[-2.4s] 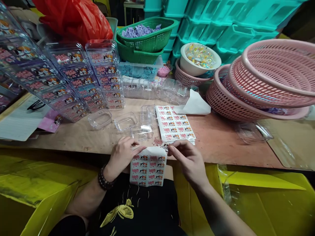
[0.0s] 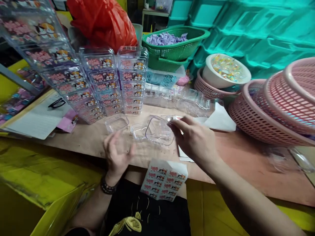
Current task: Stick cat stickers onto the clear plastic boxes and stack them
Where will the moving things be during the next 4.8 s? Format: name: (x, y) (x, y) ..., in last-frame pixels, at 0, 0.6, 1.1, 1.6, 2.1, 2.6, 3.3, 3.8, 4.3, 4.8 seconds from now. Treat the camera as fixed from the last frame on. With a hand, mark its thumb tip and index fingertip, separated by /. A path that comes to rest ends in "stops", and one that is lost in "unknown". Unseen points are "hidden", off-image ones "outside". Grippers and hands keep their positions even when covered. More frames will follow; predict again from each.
cat sticker sheet: (164, 180) (164, 180) (160, 178) (164, 172) (168, 183) (167, 182) (163, 186) (146, 174) (157, 182) (167, 181)
clear plastic box: (159, 131) (113, 119) (116, 122) stops
clear plastic box: (140, 133) (140, 133) (140, 133) (140, 133) (140, 133) (140, 133) (140, 133) (140, 133) (152, 148) (156, 148)
cat sticker: hidden hidden hidden hidden hidden hidden (170, 179) (154, 97) (166, 148) (163, 147)
left hand: (135, 144)/(119, 129) (116, 131)/(97, 113) (154, 171)/(154, 153) (157, 166)/(149, 151) (166, 178)/(164, 172) (159, 170)/(159, 152) (162, 169)/(158, 171) (137, 168)/(136, 167) (148, 177)/(148, 177) (156, 178)/(157, 179)
right hand: (166, 124)/(166, 126) (120, 109)/(119, 111) (163, 162)/(166, 163) (180, 175)/(176, 163) (179, 179)/(177, 178) (181, 174)/(180, 174) (177, 182)/(173, 185) (153, 129)/(155, 105) (165, 147)/(176, 139) (186, 151)/(186, 149)

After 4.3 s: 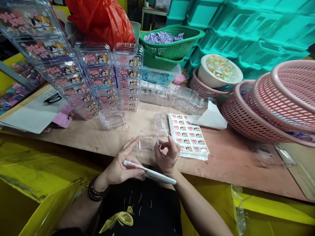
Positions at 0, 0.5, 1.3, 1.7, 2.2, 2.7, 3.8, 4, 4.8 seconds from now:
cat sticker sheet: (150, 174) (160, 174) (159, 167) (160, 167) (159, 167) (160, 170) (162, 163) (164, 176) (167, 169)
clear plastic box: (148, 144) (151, 143) (151, 142) (151, 143) (151, 144) (152, 143) (112, 111) stops
cat sticker: (160, 143) (157, 142) (151, 140) (151, 141) (153, 139) hidden hidden hidden hidden
cat sticker: hidden hidden hidden hidden hidden hidden hidden (156, 153) (172, 99)
left hand: (142, 170)/(142, 169) (149, 171)/(151, 172) (150, 167)/(153, 169) (149, 167)/(153, 168) (150, 164)/(151, 167) (151, 168)/(152, 170) (155, 153)/(154, 152) (160, 155)/(158, 156) (160, 156)/(158, 155)
right hand: (159, 143)/(170, 133) (178, 144)/(178, 143) (147, 136)/(157, 138) (151, 137)/(157, 139) (157, 137)/(159, 137) (164, 142)/(161, 138) (159, 149)/(156, 150) (170, 158)/(161, 160) (165, 118)/(170, 95)

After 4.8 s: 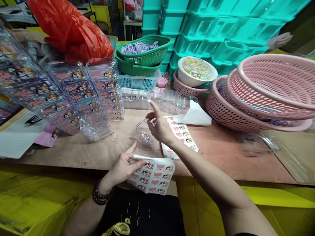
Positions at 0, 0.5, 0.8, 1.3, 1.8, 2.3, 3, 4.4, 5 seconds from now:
cat sticker sheet: (153, 174) (140, 183) (147, 171) (142, 184) (141, 180) (142, 180) (144, 176) (138, 196) (147, 187)
clear plastic box: (145, 133) (141, 154) (140, 151) (138, 148) (138, 148) (138, 148) (138, 147) (142, 138) (139, 144)
cat sticker: (152, 104) (139, 141) (146, 150) (141, 155) (141, 154) (141, 155) (142, 154) hidden hidden
left hand: (145, 162)/(145, 161) (137, 169)/(139, 169) (137, 172)/(141, 172) (132, 180)/(133, 180) (134, 180)/(135, 181) (134, 178)/(135, 180) (135, 176)/(136, 181) (127, 181)/(128, 184) (138, 175)/(138, 177)
right hand: (149, 122)/(149, 101) (146, 160)/(144, 135) (150, 153)/(156, 152) (139, 155)/(150, 155) (138, 154)/(148, 155) (138, 154)/(149, 154) (141, 154)/(148, 154) (145, 149)/(134, 141) (147, 177)/(147, 169)

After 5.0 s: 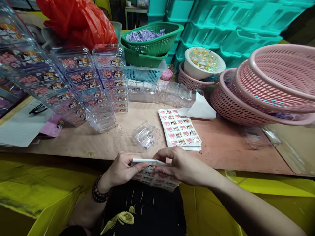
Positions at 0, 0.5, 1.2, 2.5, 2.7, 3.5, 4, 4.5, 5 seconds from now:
cat sticker sheet: (155, 175) (154, 172) (150, 169) (153, 158) (153, 158) (153, 160) (153, 160) (145, 171) (140, 173)
clear plastic box: (147, 135) (147, 135) (147, 135) (143, 136) (144, 136) (144, 136) (147, 134) (149, 119) (95, 101)
cat sticker: hidden (166, 163) (183, 143) (139, 130) (139, 131) (138, 130) (143, 130) (123, 120) (97, 107)
left hand: (146, 164)/(146, 167) (146, 160)/(142, 157) (144, 163)/(143, 164) (146, 158)/(148, 159) (146, 158)/(148, 159) (147, 160)/(150, 161) (147, 160)/(148, 162) (133, 169)/(135, 168) (132, 173)/(132, 171)
right hand: (156, 166)/(155, 159) (164, 164)/(169, 163) (180, 149)/(176, 150) (138, 129)/(142, 129) (138, 129)/(142, 129) (139, 131)/(141, 130) (148, 118)/(153, 122) (147, 110)/(145, 104) (99, 106)/(107, 104)

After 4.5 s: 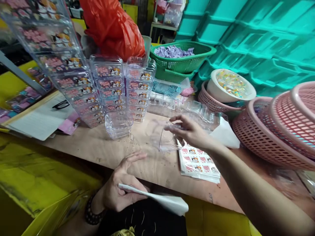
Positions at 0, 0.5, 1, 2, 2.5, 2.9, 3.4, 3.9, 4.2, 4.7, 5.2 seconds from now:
cat sticker sheet: (157, 199) (151, 199) (153, 190) (170, 193) (165, 198) (159, 207) (162, 207) (183, 232) (182, 233) (192, 224) (188, 207)
clear plastic box: (166, 137) (115, 109) (113, 113) stops
row of nested clear plastic boxes: (198, 113) (198, 113) (198, 114) (200, 110) (184, 120) (175, 132) (165, 145) stops
cat sticker: (139, 133) (117, 116) (112, 118) stops
cat sticker: hidden hidden hidden hidden hidden hidden hidden (172, 197) (176, 198) (220, 200) (187, 170)
left hand: (144, 192)/(146, 191) (142, 197)/(142, 193) (143, 185)/(142, 186) (165, 184)/(162, 187) (158, 183)/(159, 177) (156, 192)/(154, 192) (162, 193)/(161, 192) (175, 200)/(169, 195) (179, 203)/(173, 200) (177, 213)/(174, 212) (170, 204)/(178, 205)
right hand: (166, 126)/(163, 119) (118, 115)/(126, 113) (192, 111)/(199, 107) (197, 110)/(211, 89) (169, 124)/(182, 106) unknown

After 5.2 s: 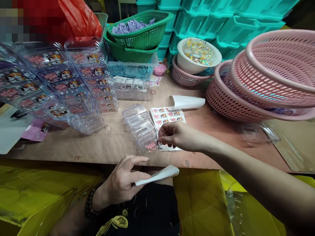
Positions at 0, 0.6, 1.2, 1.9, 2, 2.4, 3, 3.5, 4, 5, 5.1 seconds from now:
cat sticker sheet: (158, 176) (157, 172) (159, 170) (153, 180) (152, 169) (148, 182) (147, 198) (123, 189) (127, 169) (129, 165) (129, 165)
cat sticker: hidden hidden hidden hidden hidden (158, 172) (153, 174) (148, 124) (138, 121) stops
left hand: (143, 177)/(150, 176) (143, 173)/(149, 172) (145, 170)/(153, 170) (141, 172)/(145, 173) (139, 167)/(142, 162) (141, 177)/(141, 158) (144, 179)/(142, 179) (120, 158)/(121, 167) (125, 138)/(132, 133) (130, 137)/(134, 124) (130, 137)/(134, 124)
right hand: (158, 140)/(161, 141) (158, 138)/(160, 139) (157, 140)/(159, 138) (162, 174)/(163, 166) (165, 169)/(165, 172) (159, 169)/(162, 174) (165, 181)/(151, 181) (146, 123)/(155, 124) (135, 120)/(144, 120) stops

